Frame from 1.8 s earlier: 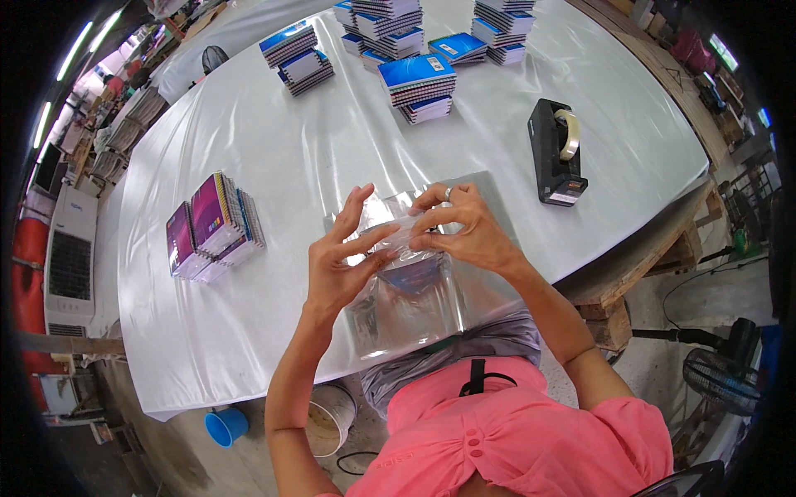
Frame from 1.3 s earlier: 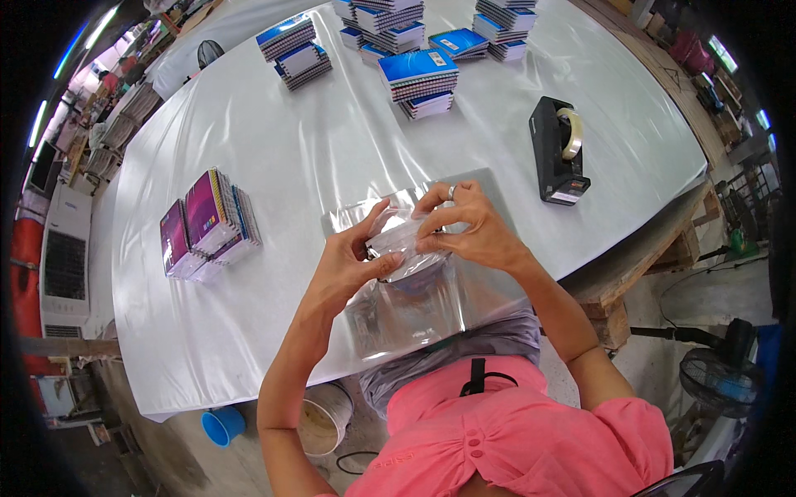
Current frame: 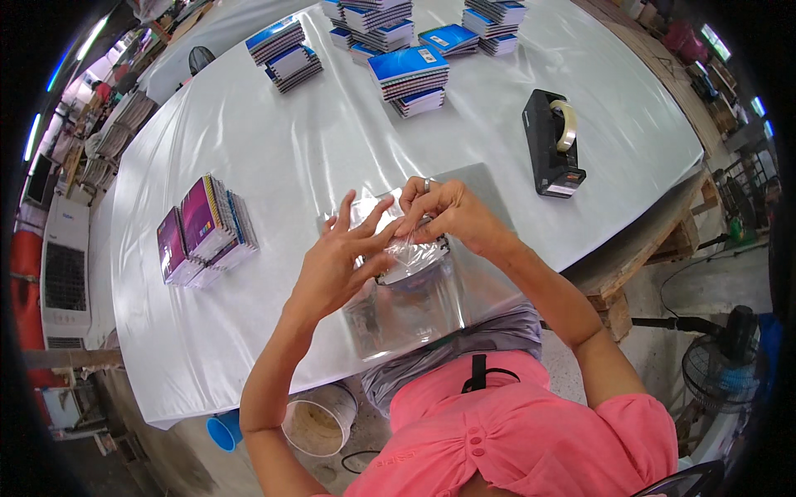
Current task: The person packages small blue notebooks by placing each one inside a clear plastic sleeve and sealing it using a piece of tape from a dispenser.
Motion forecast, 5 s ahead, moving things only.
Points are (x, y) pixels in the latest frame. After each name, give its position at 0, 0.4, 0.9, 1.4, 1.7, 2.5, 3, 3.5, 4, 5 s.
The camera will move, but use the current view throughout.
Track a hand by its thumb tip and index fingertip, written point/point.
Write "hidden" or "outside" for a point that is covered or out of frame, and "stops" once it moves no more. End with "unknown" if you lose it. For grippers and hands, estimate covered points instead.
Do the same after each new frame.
plastic-wrapped bundle of spiral notebooks: (405, 248) (402, 251) (403, 257) (411, 251) (417, 251) (415, 254) (419, 256) (419, 249) (417, 246) (166, 206)
piece of clear tape: hidden hidden hidden hidden (573, 151) (411, 261) (423, 281) (426, 269) hidden hidden
left hand: (393, 268)/(398, 228) (392, 292)/(402, 227) (391, 285)/(410, 232) (389, 283)/(411, 237) (389, 282)/(414, 237) (397, 280)/(419, 237) (397, 284)/(420, 241) (423, 270)/(405, 196) (415, 283)/(395, 195) (186, 248)/(169, 190)
right hand: (417, 248)/(401, 234) (429, 263)/(404, 240) (433, 270)/(416, 256) (570, 150)/(573, 156) (570, 155)/(563, 161) (419, 259)/(427, 275) (428, 286)/(426, 293) (420, 270)/(421, 284) (457, 252)/(457, 237) (408, 263)/(402, 247)

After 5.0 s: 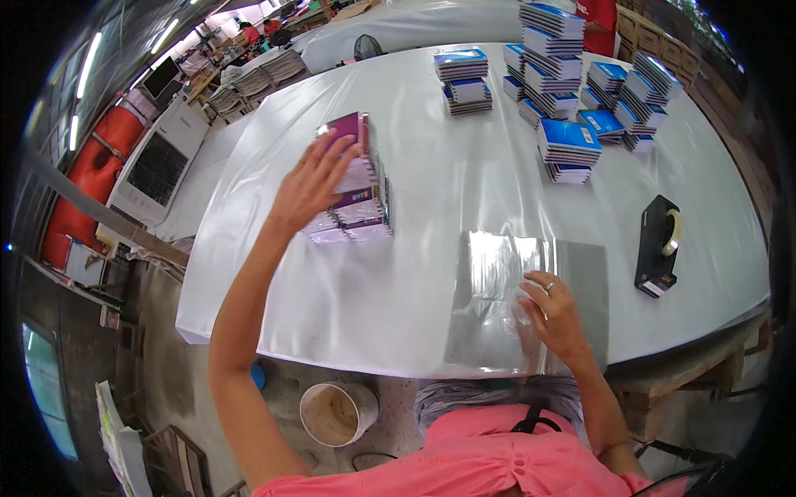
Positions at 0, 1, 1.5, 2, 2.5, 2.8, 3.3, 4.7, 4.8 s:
plastic-wrapped bundle of spiral notebooks: (345, 155) (306, 187) stops
bundle of blue spiral notebooks: (570, 140) (570, 140) (570, 140) (561, 143) (549, 158) (541, 296) (545, 305) (557, 300) (557, 300)
left hand: (338, 200)/(358, 144) (292, 172)/(302, 168) (258, 180)/(258, 174) (223, 235)/(203, 223) (421, 233)/(370, 174) (528, 332)/(501, 231) (515, 336)/(512, 274) (480, 301)/(480, 274) (477, 311)/(480, 284)
right hand: (526, 301)/(527, 286) (378, 173)/(393, 167) (430, 171)/(450, 159) (580, 133)/(587, 145) (554, 155)/(568, 115) (545, 318)/(543, 260) (542, 335)/(565, 288) (603, 307)/(613, 306) (601, 311)/(616, 314)

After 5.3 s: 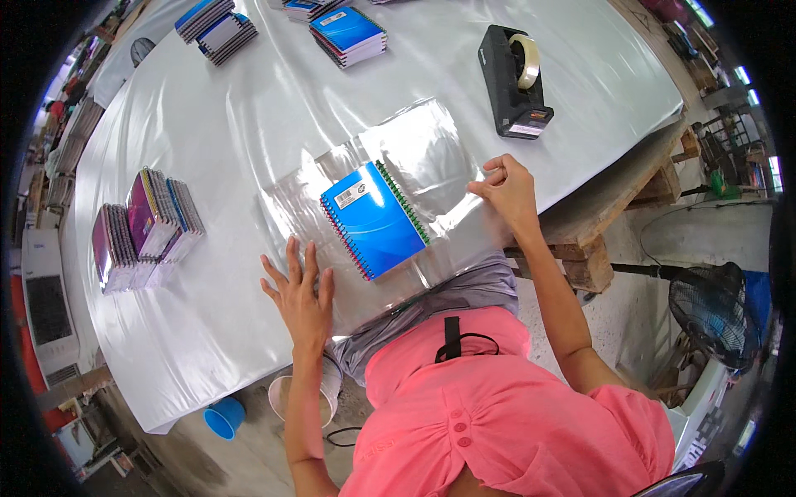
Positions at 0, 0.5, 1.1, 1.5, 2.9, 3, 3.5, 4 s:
clear plastic wrapping sheet: (379, 221) (380, 220) (362, 226) (362, 225) (357, 226) stops
right hand: (472, 186)/(487, 172) (475, 181)/(484, 181) (395, 233)/(391, 216) (409, 296)/(405, 279) (413, 234)/(390, 225) (408, 236)/(387, 226) (409, 248)/(388, 238) (403, 251)/(387, 239)

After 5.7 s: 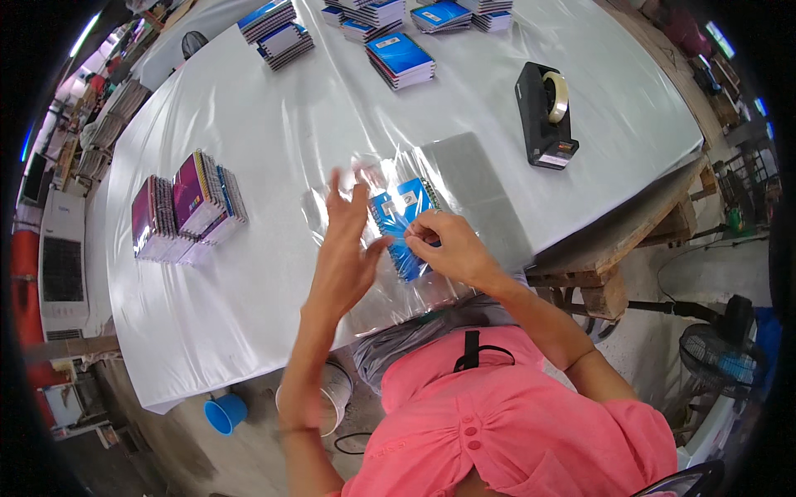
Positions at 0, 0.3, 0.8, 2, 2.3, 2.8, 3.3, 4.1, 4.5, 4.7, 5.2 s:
clear plastic wrapping sheet: (400, 234) (406, 231) (418, 228) (419, 227) (420, 227) (422, 230) (419, 229) (408, 234) stops
piece of clear tape: hidden hidden hidden (567, 130) (578, 172) (417, 212) (419, 219) hidden hidden hidden hidden
left hand: (381, 237)/(366, 183) (398, 236)/(423, 215) (408, 228)/(439, 204) (404, 220)/(451, 150) (405, 223)/(448, 148) (411, 222)/(443, 145) (410, 215)/(427, 140) (389, 273)/(350, 222) (390, 237)/(361, 213) (427, 310)/(393, 273) (405, 301)/(388, 274)
right hand: (410, 240)/(417, 239) (415, 243)/(418, 238) (465, 250)/(435, 248) (573, 123)/(563, 125) (568, 164)/(577, 174) (418, 238)/(435, 227) (427, 240)/(452, 212) (425, 269)/(442, 185) (419, 210)/(429, 182) (455, 330)/(433, 316) (428, 308)/(418, 286)

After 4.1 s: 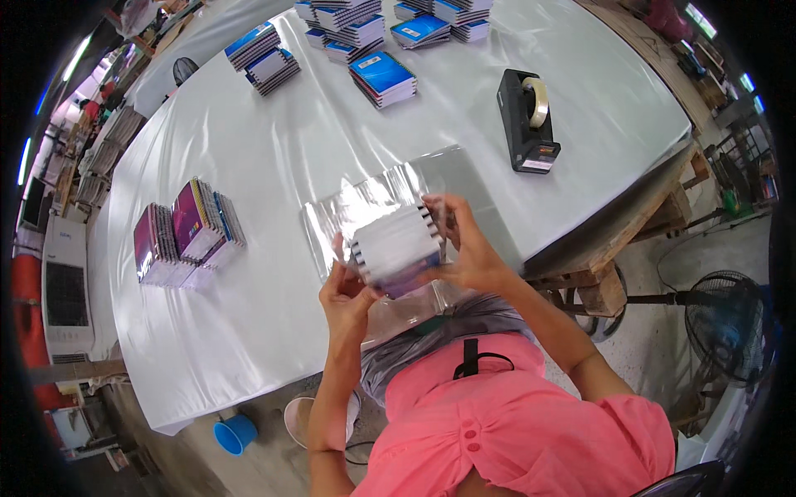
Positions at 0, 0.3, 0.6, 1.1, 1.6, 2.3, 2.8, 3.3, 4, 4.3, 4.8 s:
bundle of blue spiral notebooks: (398, 248) (400, 238) (401, 239) (401, 239) (401, 239) (392, 249) (393, 238) stops
clear plastic wrapping sheet: (398, 248) (401, 244) (403, 248) (401, 244) (400, 243) (392, 249) (394, 243) (393, 246) (393, 246) (391, 241) (391, 234)
left hand: (383, 287)/(344, 240) (382, 252)/(354, 231) (424, 321)/(388, 287) (402, 314)/(384, 288) (398, 318)/(375, 290) (383, 287)/(331, 233) (368, 289)/(338, 252) (385, 281)/(377, 245) (392, 269)/(390, 236) (389, 280)/(373, 248) (381, 256)/(374, 231)
right hand: (416, 281)/(428, 199) (409, 225)/(418, 197) (450, 338)/(428, 326) (424, 319)/(413, 298) (438, 329)/(415, 319) (414, 273)/(423, 204) (443, 257)/(437, 190) (416, 279)/(409, 238) (414, 270)/(419, 248) (409, 258)/(418, 242) (404, 243)/(413, 232)

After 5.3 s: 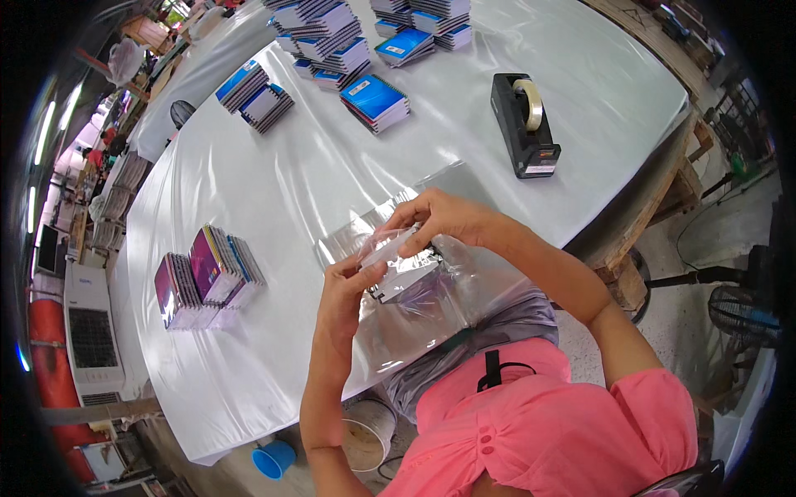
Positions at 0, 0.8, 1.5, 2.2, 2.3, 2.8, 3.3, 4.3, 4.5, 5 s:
bundle of blue spiral notebooks: (403, 263) (406, 265) (409, 263) (409, 265) (408, 264) (411, 261) (419, 262) (396, 259) (411, 249) (388, 266)
clear plastic wrapping sheet: (400, 257) (406, 265) (409, 263) (409, 265) (408, 264) (411, 261) (419, 262) (396, 259) (411, 249) (388, 268)
piece of clear tape: hidden hidden (539, 137) (434, 257) (405, 281) (435, 312) (419, 284) hidden hidden hidden
left hand: (381, 263)/(367, 231) (386, 299)/(390, 246) (393, 299)/(392, 250) (396, 300)/(395, 251) (399, 300)/(396, 251) (400, 291)/(391, 246) (403, 299)/(402, 249) (328, 238)/(328, 219) (309, 286)/(302, 264) (361, 303)/(299, 244)
right hand: (404, 258)/(387, 239) (429, 284)/(395, 270) (536, 129)/(537, 141) (436, 251)/(446, 268) (411, 275)/(424, 292) (440, 310)/(446, 322) (421, 280)/(430, 295) (397, 302)/(374, 291) (395, 295)/(377, 279) (434, 287)/(395, 212)

